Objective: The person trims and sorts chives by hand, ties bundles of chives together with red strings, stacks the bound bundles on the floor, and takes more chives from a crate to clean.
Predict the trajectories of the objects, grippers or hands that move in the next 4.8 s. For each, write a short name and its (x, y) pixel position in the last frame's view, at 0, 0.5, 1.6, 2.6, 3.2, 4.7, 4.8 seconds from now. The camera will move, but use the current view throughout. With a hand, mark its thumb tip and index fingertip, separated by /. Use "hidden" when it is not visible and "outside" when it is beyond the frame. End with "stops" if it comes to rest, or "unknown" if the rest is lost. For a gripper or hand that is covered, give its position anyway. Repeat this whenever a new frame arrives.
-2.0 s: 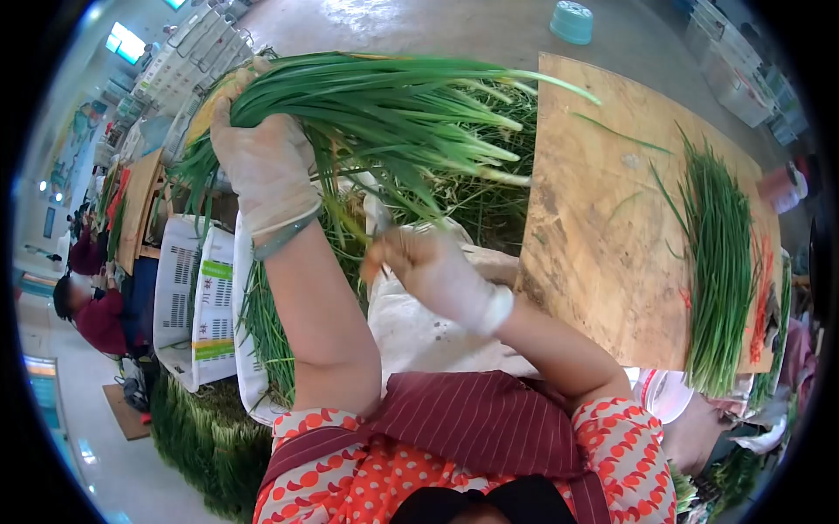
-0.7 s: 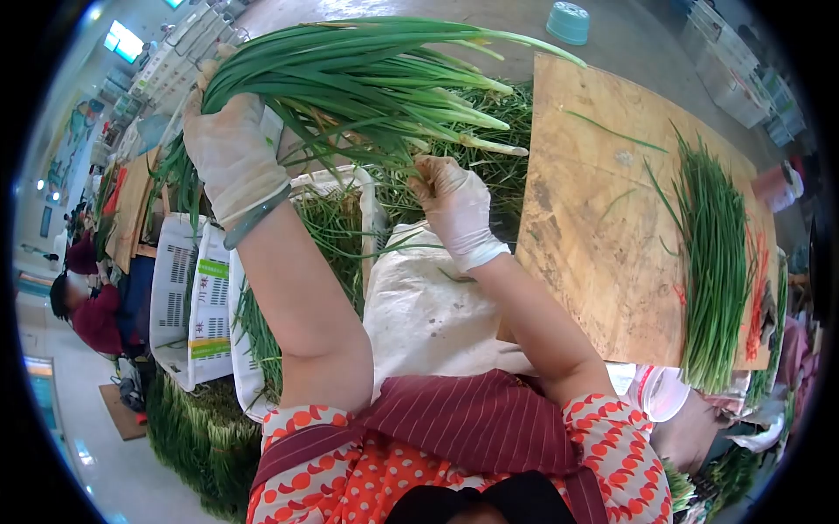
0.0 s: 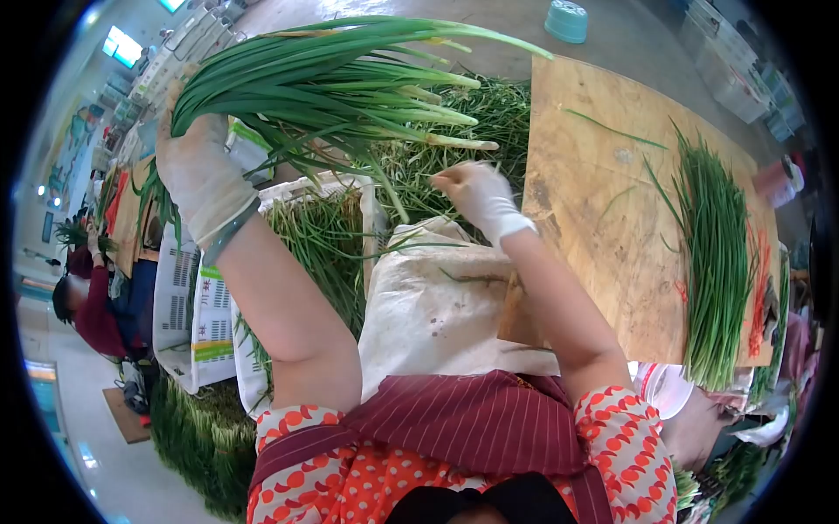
bunch of broad green chives: (328, 81) (344, 129) (329, 162) (299, 187) (298, 185) (288, 179) (289, 177)
left hand: (216, 89)/(187, 92) (214, 122)/(205, 108) (193, 172)/(203, 154) (175, 200)/(180, 189) (181, 216)/(182, 195) (194, 209)/(197, 203) (201, 204)/(199, 199)
right hand: (439, 184)/(443, 178) (468, 118)/(455, 113) (593, 228)/(578, 194) (396, 161)/(382, 143) (418, 173)/(410, 141) (413, 154)/(398, 157) (388, 173)/(381, 173)

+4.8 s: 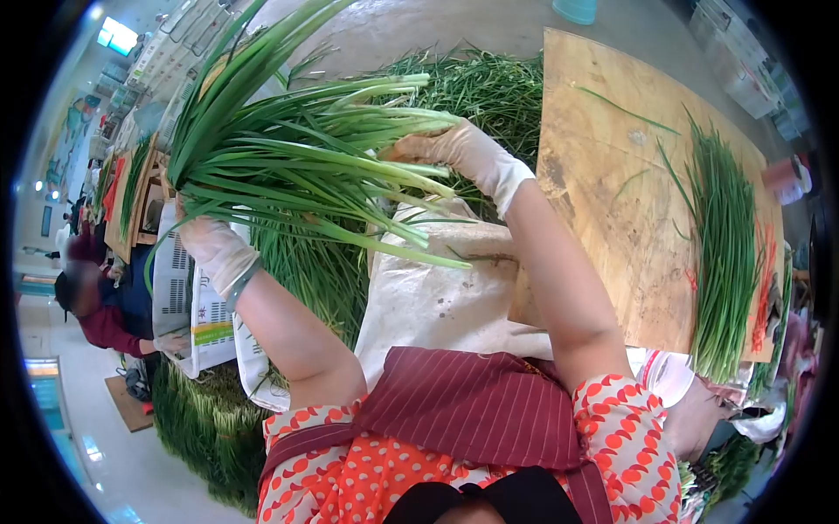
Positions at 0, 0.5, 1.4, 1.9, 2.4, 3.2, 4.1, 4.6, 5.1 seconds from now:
left hand: (195, 182)/(193, 177) (185, 198)/(191, 183) (180, 195)/(186, 175) (186, 196)/(190, 179) (203, 194)/(198, 185) (209, 191)/(206, 185) (203, 191)/(203, 186) (203, 191)/(204, 186) (209, 163)/(203, 157)
right hand: (397, 144)/(389, 144) (497, 91)/(481, 93) (381, 170)/(372, 163) (506, 136)/(500, 135) (380, 205)/(372, 168) (395, 198)/(394, 169) (479, 205)/(477, 194) (445, 146)/(448, 118) (484, 210)/(476, 218)

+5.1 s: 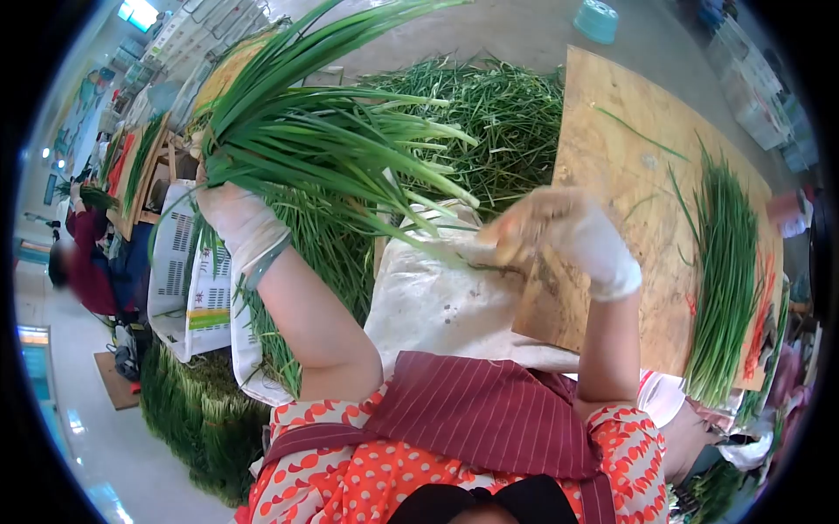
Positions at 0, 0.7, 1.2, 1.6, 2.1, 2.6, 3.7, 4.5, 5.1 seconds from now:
bunch of broad green chives: (312, 134) (331, 121) (335, 166) (297, 205) (298, 223) (279, 244) (289, 262) (282, 250) (289, 244)
left hand: (230, 147)/(223, 141) (235, 134)/(232, 134) (193, 167)/(188, 167) (122, 197)/(119, 200) (114, 218)/(111, 224) (114, 247)/(113, 258) (112, 263)/(114, 267) (118, 250)/(118, 247) (129, 225)/(131, 220)
right hand: (511, 224)/(501, 230) (472, 191)/(474, 170) (565, 188)/(555, 188) (536, 117)/(527, 94) (523, 150)/(515, 146) (522, 147)/(522, 120) (415, 188)/(393, 176) (507, 145)/(505, 120) (539, 170)/(526, 180)

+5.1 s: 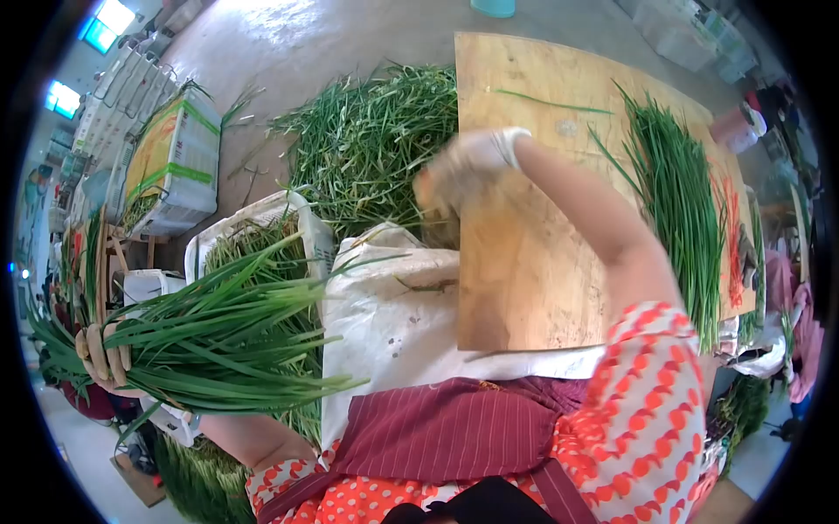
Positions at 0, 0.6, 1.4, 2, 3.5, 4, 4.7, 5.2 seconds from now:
bunch of broad green chives: (212, 338) (216, 287) (492, 215) (518, 178) (546, 195) (541, 194) (496, 150) (463, 148)
left hand: (87, 363)/(87, 358) (85, 297)/(83, 287) (397, 143)/(407, 142) (476, 71)/(490, 69) (491, 252)/(460, 209) (540, 274)/(524, 247) (495, 197)/(500, 191) (457, 197)/(472, 184)
right hand: (434, 182)/(427, 194) (411, 176)/(427, 141) (710, 214)/(708, 193) (552, 266)/(576, 182) (617, 217)/(622, 204) (573, 258)/(597, 232) (508, 199)/(493, 204) (487, 201)/(494, 191)

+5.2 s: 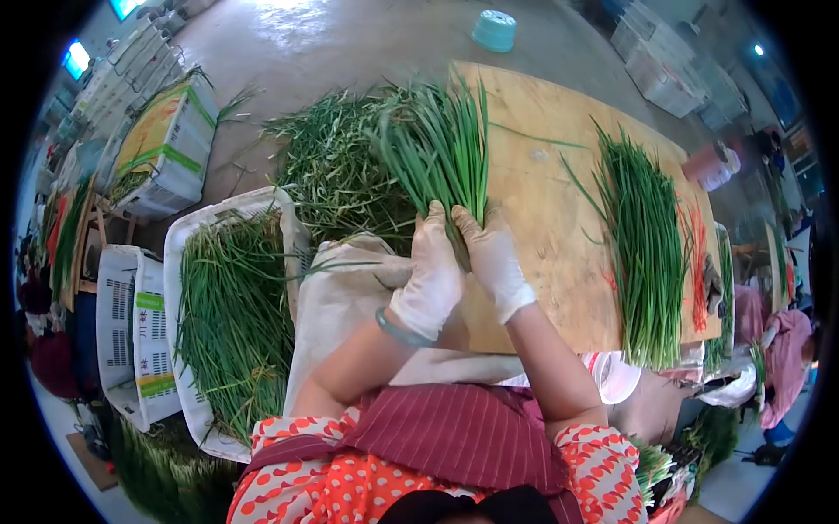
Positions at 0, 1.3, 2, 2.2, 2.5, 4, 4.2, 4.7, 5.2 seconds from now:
bunch of broad green chives: (443, 157) (477, 216) stops
left hand: (433, 201)/(448, 191) (485, 291)/(468, 301) (506, 296)/(526, 254) (496, 303)/(510, 257) (489, 299)/(491, 262) (472, 291)/(464, 266) (470, 293)/(463, 267) (468, 291)/(469, 263) (473, 294)/(471, 275)
right hand: (459, 205)/(466, 199) (506, 158)/(513, 155) (518, 196)/(510, 174) (555, 186)/(553, 178) (664, 139)/(661, 131) (515, 278)/(521, 251) (528, 265)/(533, 249) (531, 304)/(524, 303) (478, 193)/(476, 168)

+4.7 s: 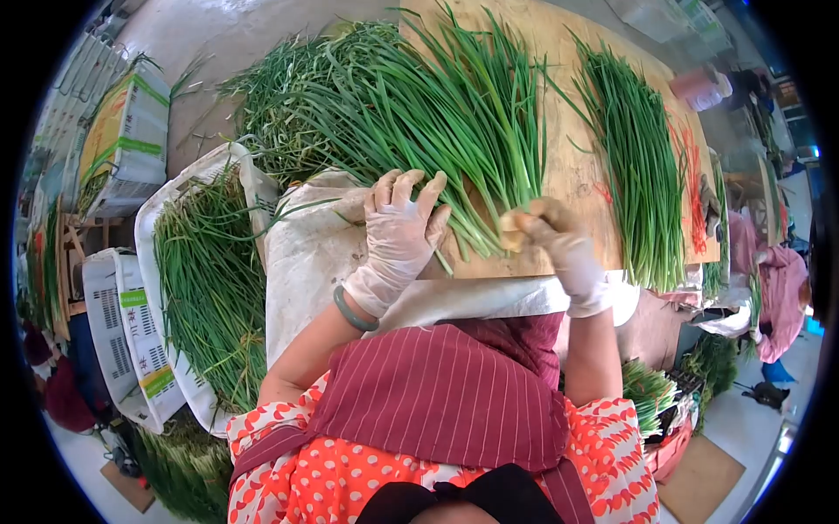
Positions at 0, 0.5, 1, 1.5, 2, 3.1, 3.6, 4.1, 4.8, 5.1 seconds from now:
left hand: (444, 210)/(440, 177) (450, 214)/(445, 191) (451, 218)/(443, 187) (450, 216)/(441, 183) (449, 212)/(452, 178) (462, 204)/(451, 151) (504, 196)/(516, 163) (502, 200)/(501, 171) (497, 202)/(498, 174) (492, 198)/(482, 183)
right hand: (519, 217)/(511, 217) (435, 88)/(430, 63) (399, 103)/(390, 72) (347, 60)/(357, 57) outside outside (495, 97)/(498, 90) (506, 82)/(499, 78) outside (511, 101)/(510, 96)

